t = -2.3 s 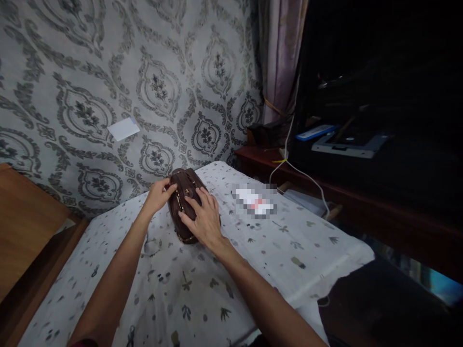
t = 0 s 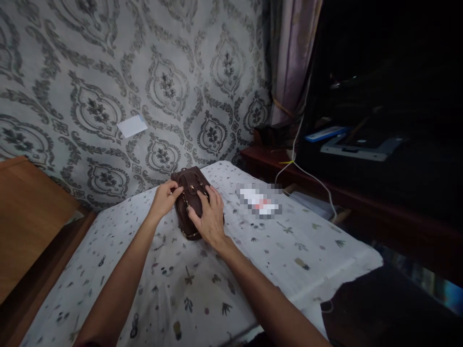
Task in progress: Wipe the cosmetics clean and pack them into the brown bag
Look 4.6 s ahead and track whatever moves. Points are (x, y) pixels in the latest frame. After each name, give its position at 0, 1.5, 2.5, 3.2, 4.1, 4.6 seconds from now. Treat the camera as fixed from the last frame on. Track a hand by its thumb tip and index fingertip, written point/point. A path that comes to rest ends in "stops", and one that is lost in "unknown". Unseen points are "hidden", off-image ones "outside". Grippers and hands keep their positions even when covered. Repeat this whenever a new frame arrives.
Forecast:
left hand: (182, 187)/(177, 194) (200, 175)/(200, 178) (185, 203)/(195, 191) (179, 188)/(180, 191) (187, 192)/(186, 190) (200, 180)/(196, 183)
right hand: (191, 206)/(197, 191) (194, 214)/(206, 192) (197, 212)/(201, 196) (195, 210)/(202, 193) (195, 210)/(218, 193) (203, 206)/(216, 193)

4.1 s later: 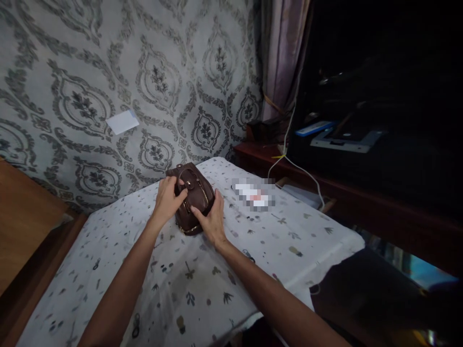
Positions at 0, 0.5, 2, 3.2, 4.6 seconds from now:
left hand: (184, 189)/(183, 187) (197, 176)/(193, 180) (180, 194)/(177, 199) (182, 197)/(176, 205) (185, 207)/(181, 214)

